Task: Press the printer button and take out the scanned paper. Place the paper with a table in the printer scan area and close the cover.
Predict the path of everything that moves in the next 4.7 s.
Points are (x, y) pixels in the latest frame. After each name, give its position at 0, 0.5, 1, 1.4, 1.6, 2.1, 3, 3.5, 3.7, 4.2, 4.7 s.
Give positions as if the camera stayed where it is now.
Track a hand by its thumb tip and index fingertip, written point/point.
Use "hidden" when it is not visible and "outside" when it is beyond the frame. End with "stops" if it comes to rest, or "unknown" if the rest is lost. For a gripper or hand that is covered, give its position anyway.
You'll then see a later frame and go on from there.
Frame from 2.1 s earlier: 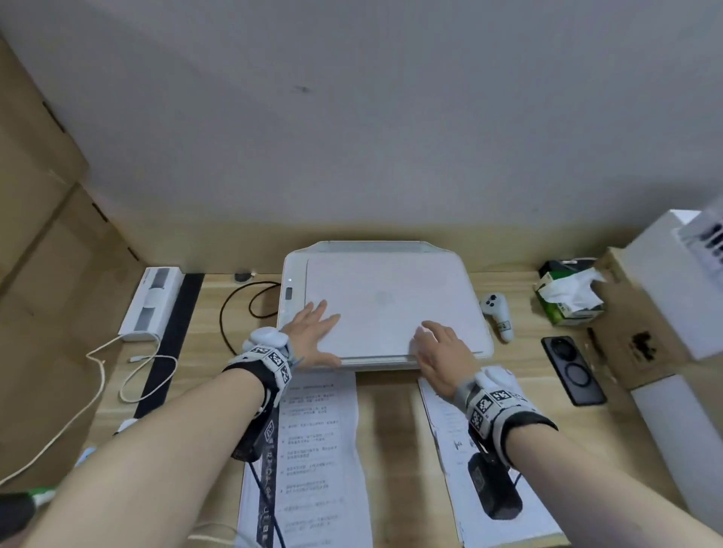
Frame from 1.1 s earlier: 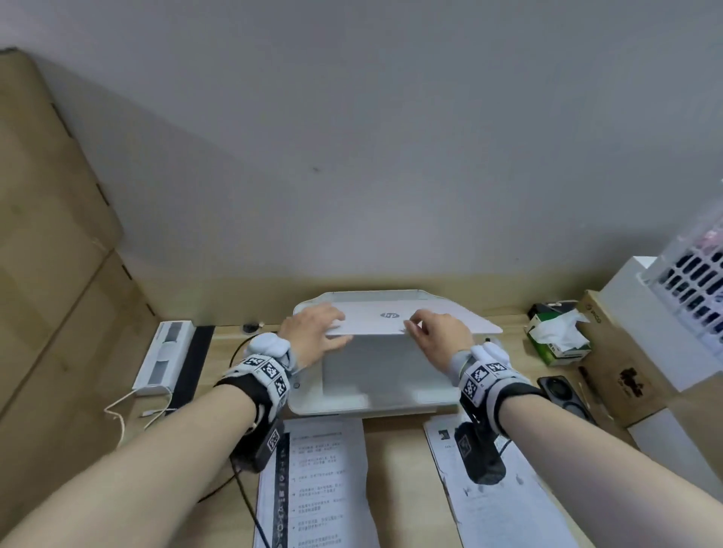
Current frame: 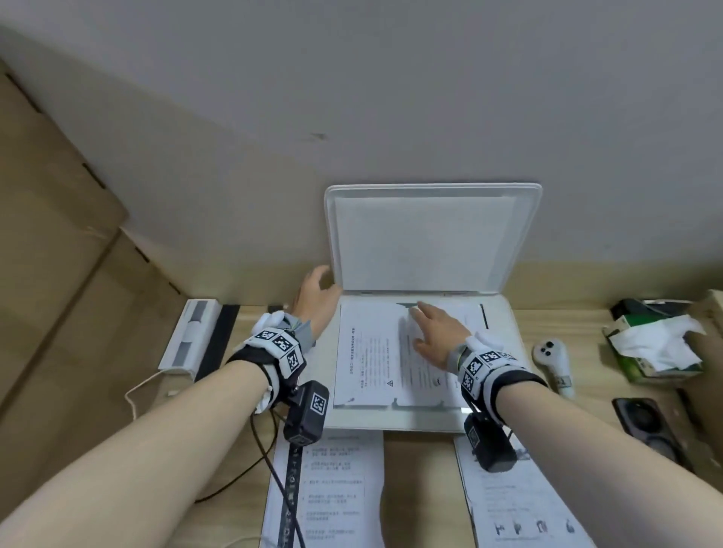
paper with diagrams: (401, 355) (396, 427) (480, 482) (548, 529) (548, 541) outside stops
paper with black stripe: (330, 495) (330, 495) (330, 495) (330, 495) (330, 495) (330, 495) (329, 529) (401, 465) (409, 429) (416, 352) (417, 354)
left hand: (338, 285)/(329, 265) (366, 424)/(352, 449) (437, 467)/(433, 480) (492, 521)/(492, 539) (490, 518)/(485, 534) (412, 512)/(417, 508) (294, 509)/(290, 500) (360, 427)/(379, 419) (373, 419)/(386, 395) (385, 359)/(379, 333) (385, 363)/(376, 334)
right hand: (417, 338)/(412, 307) (422, 421)/(422, 417) (552, 501)/(573, 517) outside outside (531, 521)/(543, 532) (383, 500)/(398, 528) (432, 408)/(423, 399) (418, 401)/(416, 362) (448, 355)/(457, 328) (447, 358)/(457, 330)

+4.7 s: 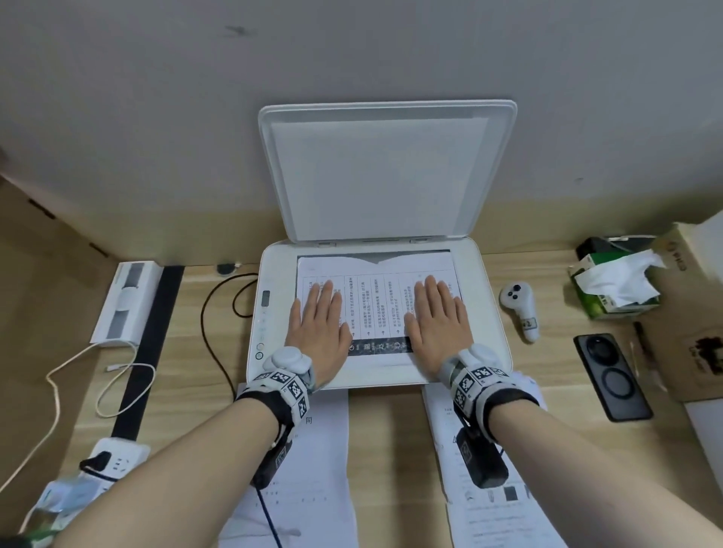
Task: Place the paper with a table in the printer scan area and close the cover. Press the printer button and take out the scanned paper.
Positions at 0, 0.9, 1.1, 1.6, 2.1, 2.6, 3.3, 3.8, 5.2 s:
white scanner lid: (384, 173) (380, 194) (383, 208) (384, 307) (389, 305) (389, 305) (389, 305) (383, 307) (385, 178)
paper with black stripe: (378, 311) (379, 316) (379, 316) hidden hidden hidden hidden hidden (360, 308)
left hand: (344, 323)/(335, 292) (300, 164)/(302, 140) (311, 225)/(301, 229) (335, 393)/(329, 318) (271, 331)/(260, 304) (263, 322)/(272, 313) (267, 297)/(260, 290) (340, 378)/(351, 348) (304, 299)/(294, 273)
right hand: (411, 313)/(422, 283) (409, 180)/(418, 115) (388, 219)/(392, 205) (370, 368)/(376, 327) (328, 326)/(330, 300) (327, 327)/(326, 293) (348, 336)/(342, 304) (420, 381)/(417, 355) (376, 312)/(373, 287)

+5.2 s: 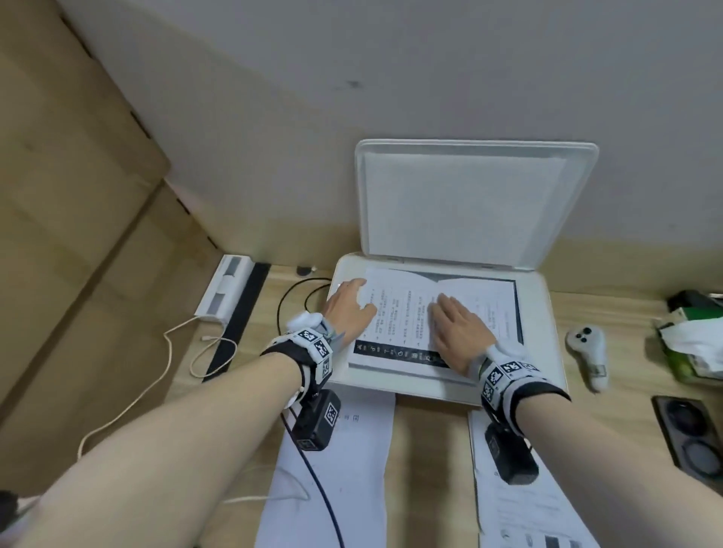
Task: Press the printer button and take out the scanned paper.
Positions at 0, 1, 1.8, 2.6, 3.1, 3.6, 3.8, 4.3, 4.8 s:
paper with black stripe: (418, 324) (471, 407) (514, 496) (529, 415) (516, 429) (523, 499) (522, 522) (532, 519) outside
stack of white papers: hidden hidden (517, 505) (531, 413) (518, 427) (521, 499) (519, 522) (531, 520) outside
left hand: (370, 306)/(363, 283) (440, 449)/(419, 451) (504, 520)/(467, 484) (509, 479)/(512, 472) (507, 478)/(510, 462) (504, 515)/(500, 500) (496, 525)/(492, 523) (464, 496)/(466, 489) (317, 447)/(319, 426)
right hand: (433, 329)/(432, 306) (535, 447)/(557, 476) outside/(627, 541) (609, 509)/(622, 482) (601, 502)/(605, 482) (598, 527)/(604, 512) (602, 540)/(604, 531) (612, 520)/(641, 495) (410, 449)/(419, 455)

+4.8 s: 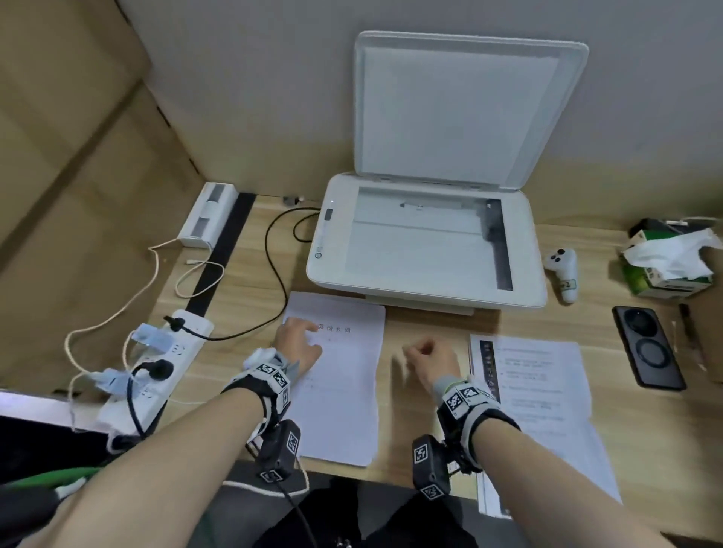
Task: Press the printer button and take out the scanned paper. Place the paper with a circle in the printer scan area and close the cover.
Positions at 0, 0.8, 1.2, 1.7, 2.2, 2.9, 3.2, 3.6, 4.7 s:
white scanner lid: (458, 111) (458, 111) (458, 111) (458, 111) (458, 111) (457, 104) (446, 125) (433, 211) (436, 230)
title page with sparse text: (333, 379) (346, 364) (393, 294) (426, 236) (433, 225) (440, 225) stops
left hand: (315, 349)/(315, 333) (318, 308)/(328, 310) (369, 271)/(381, 255) (383, 249)/(383, 222) (392, 239)/(385, 217) (399, 38)/(393, 2) (407, 74)/(393, 80) (389, 243)/(390, 194) (326, 222)/(327, 226)
right hand: (404, 348)/(412, 353) (396, 334)/(405, 349) (423, 256)/(417, 244) (458, 249)/(470, 227) (461, 239)/(472, 216) (486, 94)/(490, 75) (466, 95)/(470, 67) (431, 250)/(435, 221) (378, 238)/(383, 212)

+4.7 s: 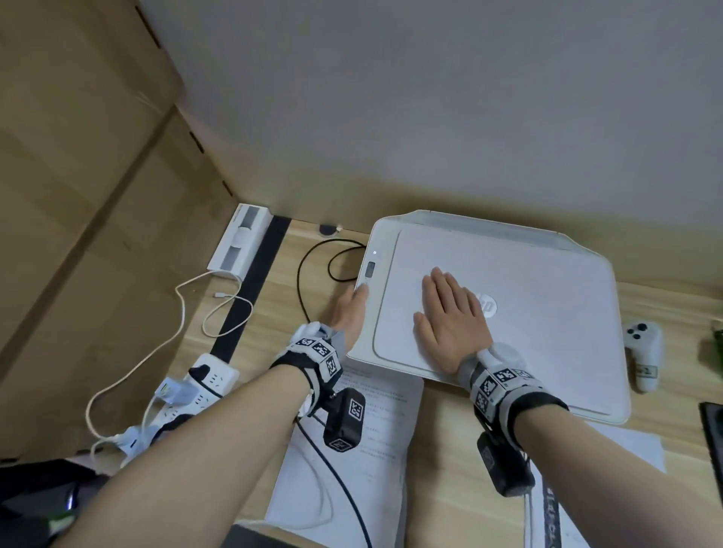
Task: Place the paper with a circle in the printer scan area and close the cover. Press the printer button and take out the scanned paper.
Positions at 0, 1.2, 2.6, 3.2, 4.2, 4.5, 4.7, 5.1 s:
white scanner lid: (491, 310) (491, 310) (487, 308) (532, 212) (538, 172) stops
title page with sparse text: (500, 318) (500, 318) (500, 318) (500, 318) (459, 362) (479, 383) (533, 428) (621, 546)
left hand: (364, 286)/(363, 284) (365, 290)/(372, 287) (446, 358)/(454, 339) (475, 167)/(446, 144) (417, 373)/(383, 403) (419, 382)/(410, 394) (470, 421)/(454, 435) outside
right hand: (422, 314)/(429, 278) (421, 314)/(429, 276) (507, 393)/(522, 356) (621, 206)/(629, 184) (484, 368)/(486, 359) (535, 397)/(539, 395) (604, 430)/(614, 438) outside/(681, 542)

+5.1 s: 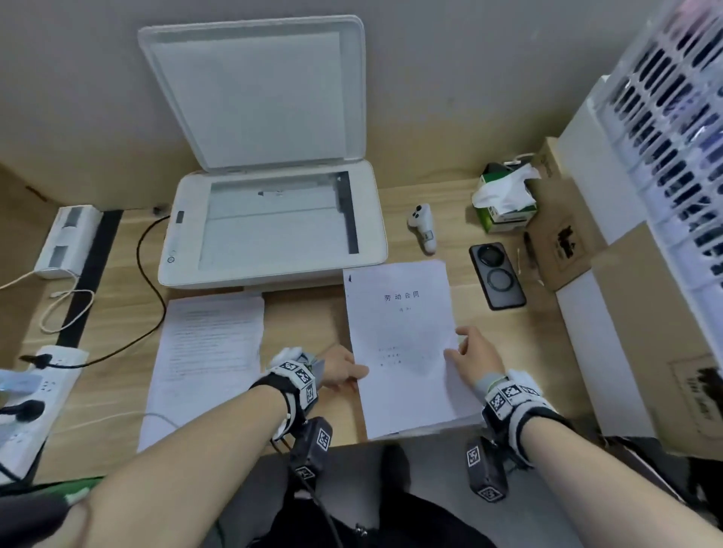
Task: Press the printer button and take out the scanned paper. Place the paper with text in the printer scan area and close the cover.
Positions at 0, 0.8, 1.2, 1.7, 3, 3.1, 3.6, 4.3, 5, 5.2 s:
white scanner lid: (265, 96) (265, 96) (265, 96) (265, 96) (265, 96) (265, 96) (265, 96) (265, 96) (247, 106) (241, 137)
title page with sparse text: (409, 347) (409, 355) (393, 338) stops
paper with dense text: (207, 364) (207, 364) (209, 368) (201, 372) (260, 220) (262, 216) (263, 201) (260, 204) (250, 205) (250, 205)
left hand: (367, 369)/(359, 382) (343, 358)/(329, 380) (195, 352)/(195, 347) (161, 374)/(164, 379) (230, 241)/(234, 211) (238, 235)/(236, 206) (242, 222)/(237, 198) (240, 229)/(239, 203) (153, 78)/(150, 66) (168, 137)/(180, 140)
right hand: (447, 351)/(456, 333) (414, 342)/(424, 330) (274, 338)/(287, 345) (255, 339)/(264, 352) (294, 225)/(315, 204) (298, 222)/(315, 199) (299, 213)/(314, 189) (297, 217)/(312, 194) (229, 71)/(234, 32) (236, 134)/(254, 133)

